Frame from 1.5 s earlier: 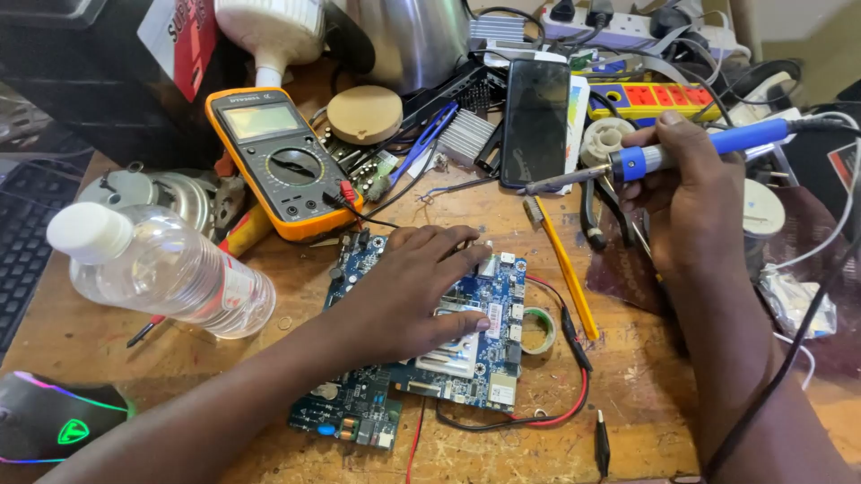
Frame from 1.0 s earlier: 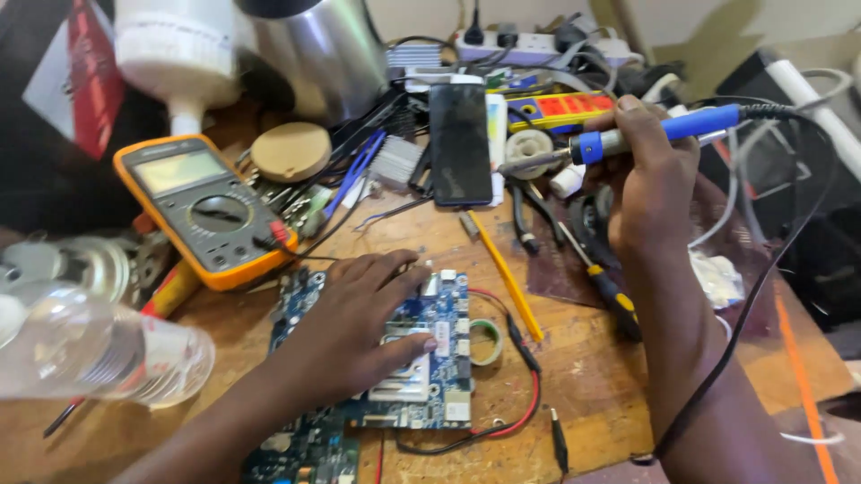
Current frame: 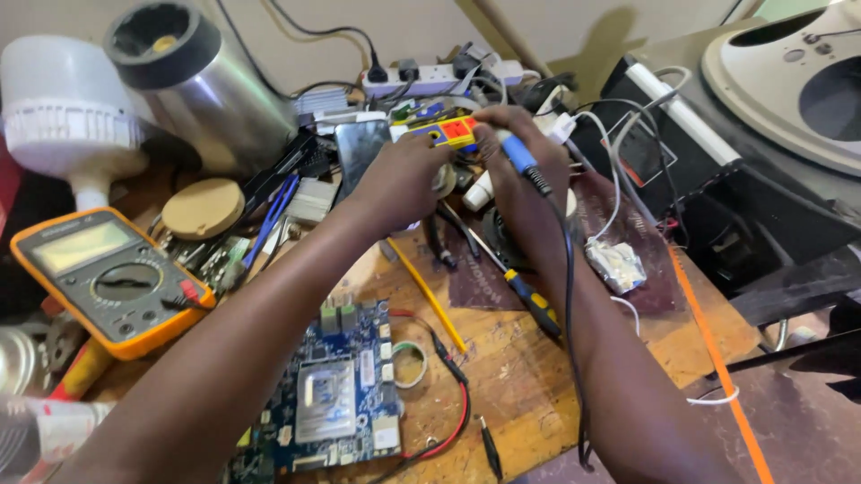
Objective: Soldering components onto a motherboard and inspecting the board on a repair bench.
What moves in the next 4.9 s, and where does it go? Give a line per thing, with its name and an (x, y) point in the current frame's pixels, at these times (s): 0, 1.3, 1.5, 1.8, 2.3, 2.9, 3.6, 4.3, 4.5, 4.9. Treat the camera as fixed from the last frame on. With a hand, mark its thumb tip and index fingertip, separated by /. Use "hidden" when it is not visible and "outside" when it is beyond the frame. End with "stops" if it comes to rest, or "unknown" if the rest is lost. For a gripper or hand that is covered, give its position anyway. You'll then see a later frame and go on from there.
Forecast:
blue soldering iron: (506, 138) (353, 246) (360, 237) (387, 210) (360, 237) (372, 216) (445, 218) (416, 259) stops
white solder wire spool: (443, 179) (291, 334) (300, 345) (275, 333) (306, 327) (269, 338) (287, 352) (295, 337) stops
left hand: (437, 191)/(451, 163) (310, 300)/(311, 292) (335, 314)/(334, 311) (302, 302)/(318, 291) (319, 281)/(327, 278) (298, 315)/(311, 296) (315, 337)/(323, 337) (318, 342)/(322, 350) stops
right hand: (473, 112)/(476, 104) (333, 289)/(329, 274) (335, 269)/(338, 265) (369, 237)/(355, 223) (340, 284)/(333, 256) (348, 257)/(336, 235) (437, 190)/(431, 200) (392, 231)/(395, 261) stops

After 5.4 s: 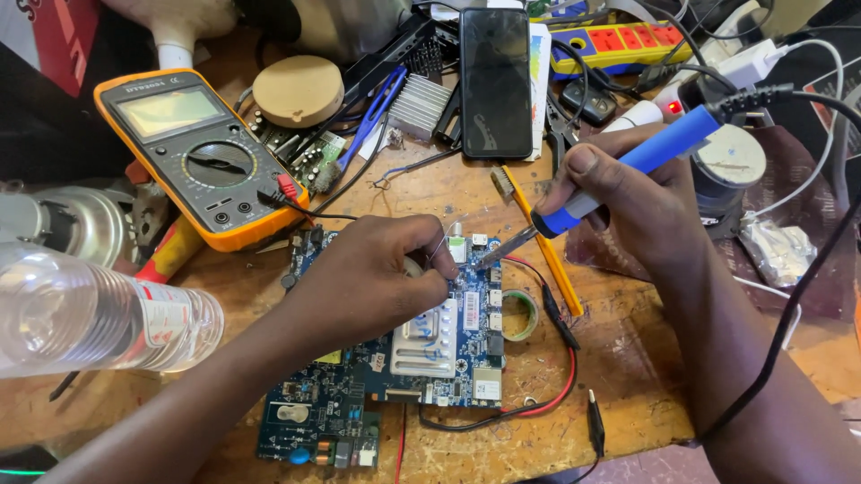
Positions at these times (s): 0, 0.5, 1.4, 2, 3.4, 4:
white solder wire spool: (413, 269) (414, 269) (413, 268) (413, 269) (408, 266) (386, 279)
left hand: (435, 282)/(449, 286) (436, 282)/(451, 286) (439, 285)/(448, 286) (440, 282)/(450, 286) (432, 278)/(443, 280) (429, 251)/(431, 251)

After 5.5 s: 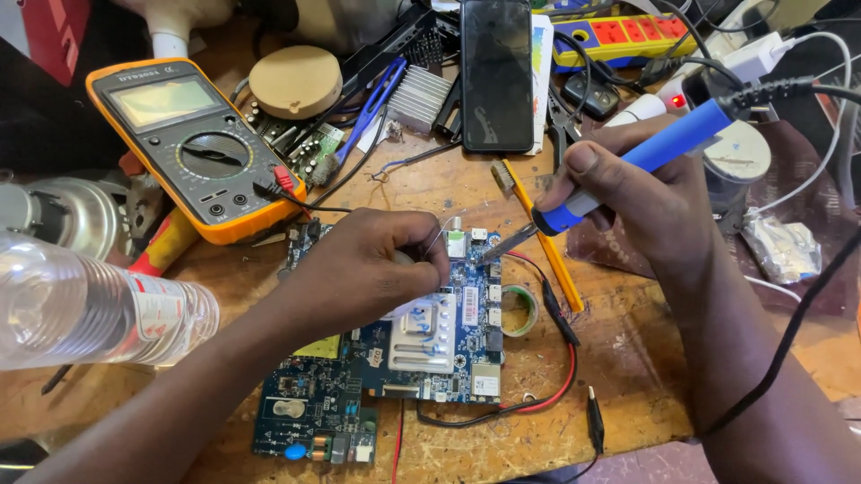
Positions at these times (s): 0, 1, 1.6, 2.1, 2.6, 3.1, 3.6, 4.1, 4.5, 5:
white solder wire spool: (404, 280) (403, 279) (403, 279) (400, 285) (399, 286) (405, 279) (406, 277) (404, 278) (366, 206) (393, 165)
left hand: (433, 276)/(440, 289) (435, 274)/(441, 287) (434, 275)/(442, 287) (433, 273)/(445, 283) (432, 272)/(445, 283) (432, 273)/(447, 283) (434, 273)/(447, 285) (436, 274)/(448, 284) (385, 175)/(398, 169) (368, 167)/(337, 79)

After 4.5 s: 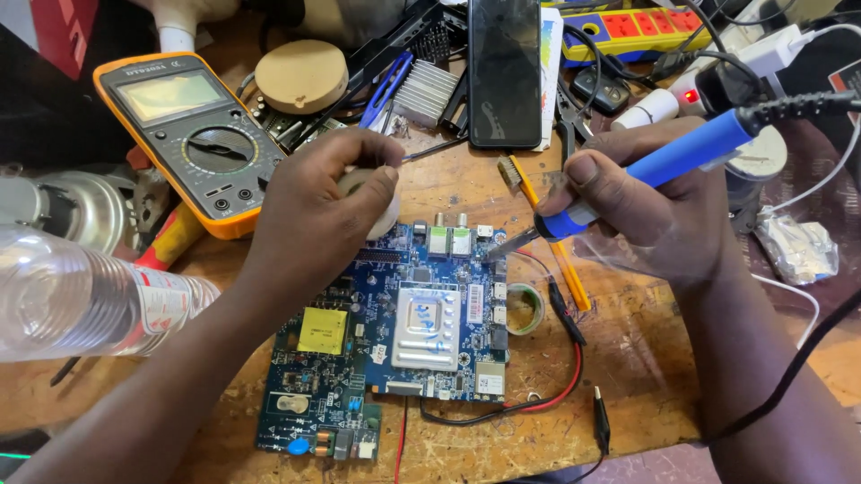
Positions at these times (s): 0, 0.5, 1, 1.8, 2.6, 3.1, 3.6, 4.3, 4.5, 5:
blue soldering iron: (592, 206) (597, 198) (590, 205) (591, 203) (596, 201) (627, 175) outside (754, 245) (751, 261) (749, 266)
white solder wire spool: (370, 202) (397, 160) (385, 158) stops
left hand: (389, 171)/(402, 164) (372, 163)/(341, 73) (462, 252)/(477, 223) (462, 259)/(472, 220) (462, 258)/(473, 220) (463, 257)/(475, 222) (439, 230)/(448, 203) (436, 233)/(450, 202) (436, 233)/(449, 203) (428, 219)/(447, 176)
right hand: (570, 156)/(547, 193) (584, 153)/(559, 190) (570, 155)/(547, 195) (570, 155)/(547, 193) (578, 150)/(552, 193) (631, 108)/(599, 153) outside (724, 257)/(741, 219) (759, 294)/(751, 241) (473, 191)/(471, 168)

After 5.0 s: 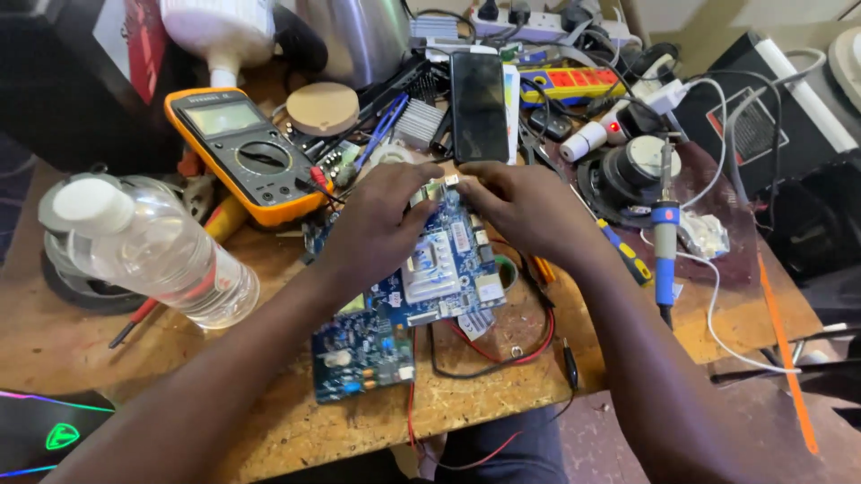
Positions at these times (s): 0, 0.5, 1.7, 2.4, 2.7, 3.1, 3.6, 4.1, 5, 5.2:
blue motherboard: (398, 288) (437, 281) (441, 292) (440, 294) (439, 296) (439, 294) (439, 294) (450, 159) stops
left hand: (433, 199)/(446, 167) (427, 190)/(439, 170) (412, 201)/(433, 198) (414, 203)/(426, 203) (415, 200)/(422, 204) (423, 196)/(430, 200) (424, 188)/(432, 201) (372, 115)/(411, 129) (423, 162)/(415, 155) (399, 161)/(393, 160)
right hand: (464, 180)/(460, 169) (468, 158)/(453, 185) (456, 171)/(451, 225) (452, 166)/(454, 219) (449, 168)/(453, 220) (445, 169)/(448, 219) (442, 184)/(447, 217) (546, 96)/(533, 110) (536, 103)/(532, 90) (536, 101)/(524, 97)

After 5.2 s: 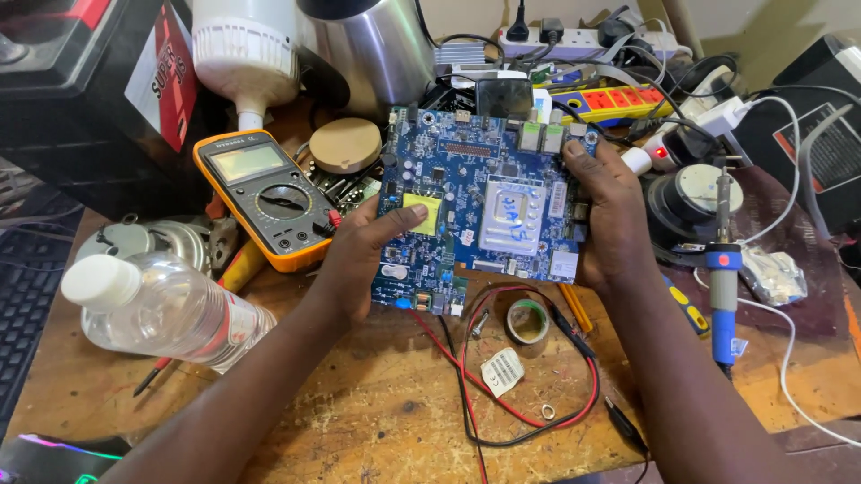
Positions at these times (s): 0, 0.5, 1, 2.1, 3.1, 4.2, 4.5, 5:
blue motherboard: (478, 208) (504, 256) (466, 211) (457, 343) (464, 344) (451, 328) (451, 289) (449, 284)
left hand: (418, 206)/(414, 201) (444, 226)/(458, 240) (416, 225)/(447, 235) (427, 275)/(445, 263) (453, 278)/(449, 243) (428, 272)/(420, 223) (404, 240)/(398, 209) (396, 236)/(396, 212)
right hand: (567, 140)/(555, 134) (572, 190)/(552, 106) (533, 169)/(532, 168) (518, 183)/(503, 208) (497, 168)/(521, 114) (523, 172)/(507, 164) (508, 195)/(489, 194) (524, 284)/(477, 276)

